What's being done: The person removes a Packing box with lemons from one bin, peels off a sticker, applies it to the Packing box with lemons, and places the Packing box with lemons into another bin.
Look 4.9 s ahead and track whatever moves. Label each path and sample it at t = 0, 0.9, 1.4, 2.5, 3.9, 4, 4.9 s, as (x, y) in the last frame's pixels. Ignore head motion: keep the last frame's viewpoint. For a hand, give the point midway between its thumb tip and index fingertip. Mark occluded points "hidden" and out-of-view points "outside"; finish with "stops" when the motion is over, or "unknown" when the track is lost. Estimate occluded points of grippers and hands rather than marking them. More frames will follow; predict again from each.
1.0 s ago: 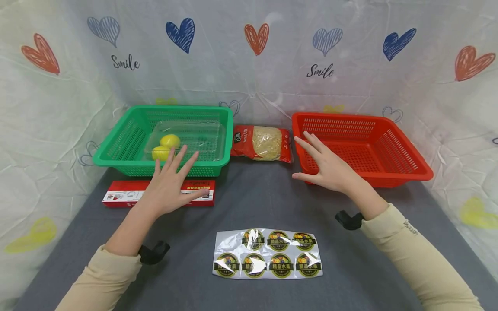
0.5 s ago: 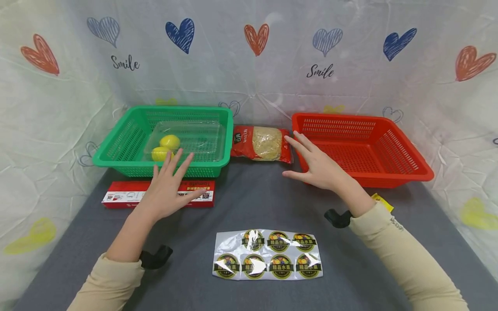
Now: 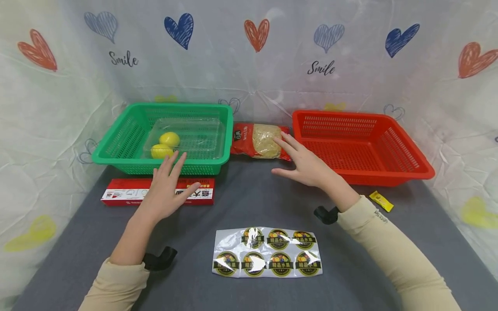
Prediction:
left hand: (190, 169) (179, 175) (177, 177) (165, 165) (170, 158) stops
right hand: (271, 155) (248, 152) unknown

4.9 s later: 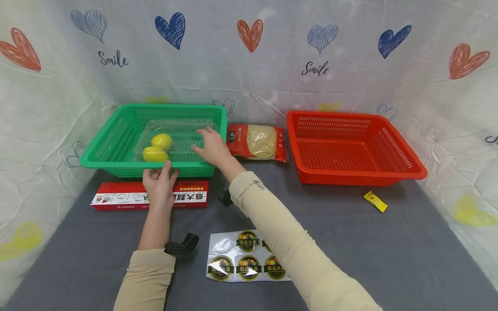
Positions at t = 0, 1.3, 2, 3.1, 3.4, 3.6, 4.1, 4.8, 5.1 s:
clear plastic box with lemons: (177, 141) (177, 141) (170, 140) (169, 141) (168, 141) (169, 140) (169, 139) (173, 133) (173, 129)
right hand: (192, 139) (192, 135) (193, 134) (192, 132) (194, 131) (194, 131) (194, 127) (202, 119) (206, 116)

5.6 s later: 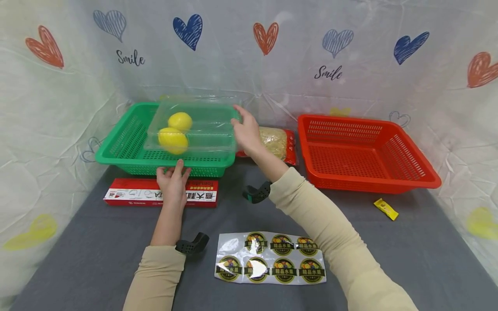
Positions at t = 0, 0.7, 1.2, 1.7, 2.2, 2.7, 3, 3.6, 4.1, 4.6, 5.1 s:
clear plastic box with lemons: (194, 125) (212, 132) (231, 138) (246, 150) (265, 162) (271, 179) (271, 190) (270, 204) (269, 207) (266, 197) (267, 188)
right hand: (231, 110) (252, 116) (269, 124) (287, 139) (306, 152) (315, 170) (314, 181) (311, 196) (307, 200) (304, 191) (302, 183)

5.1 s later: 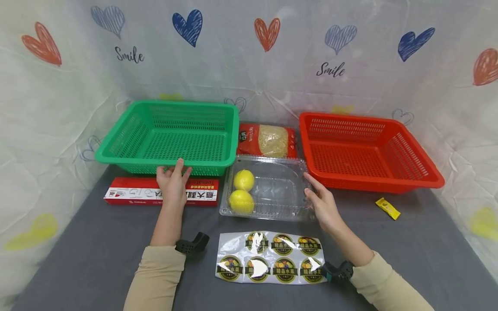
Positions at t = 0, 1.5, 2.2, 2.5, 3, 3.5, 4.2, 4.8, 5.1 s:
left hand: (174, 159) (174, 158) (179, 167) (185, 177) (200, 201) (218, 225) (231, 238) (241, 250) (240, 253)
right hand: (303, 182) (308, 181) (318, 189) (315, 195) (302, 217) (286, 230) (273, 238) (267, 244) (266, 247)

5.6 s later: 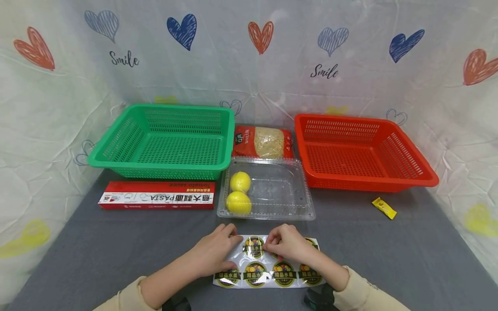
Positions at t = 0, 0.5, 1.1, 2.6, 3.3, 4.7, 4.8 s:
round black and gold sticker: (254, 247) (256, 246) (258, 243) (265, 228) (266, 219) (266, 179) (266, 179)
left hand: (237, 255) (239, 255) (239, 255) (251, 235) (253, 222) (256, 180) (256, 179)
right hand: (263, 250) (265, 249) (266, 245) (274, 232) (274, 223) (275, 183) (275, 182)

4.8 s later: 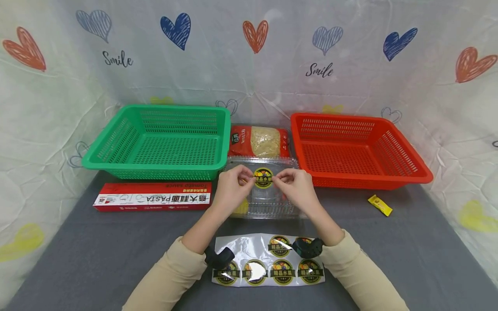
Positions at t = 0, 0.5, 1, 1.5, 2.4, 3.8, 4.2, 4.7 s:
left hand: (252, 178) (252, 180) (253, 181) (253, 182) (251, 181) (251, 179) (248, 180) (236, 183)
right hand: (271, 181) (271, 182) (270, 183) (271, 183) (271, 183) (272, 182) (274, 182) (288, 183)

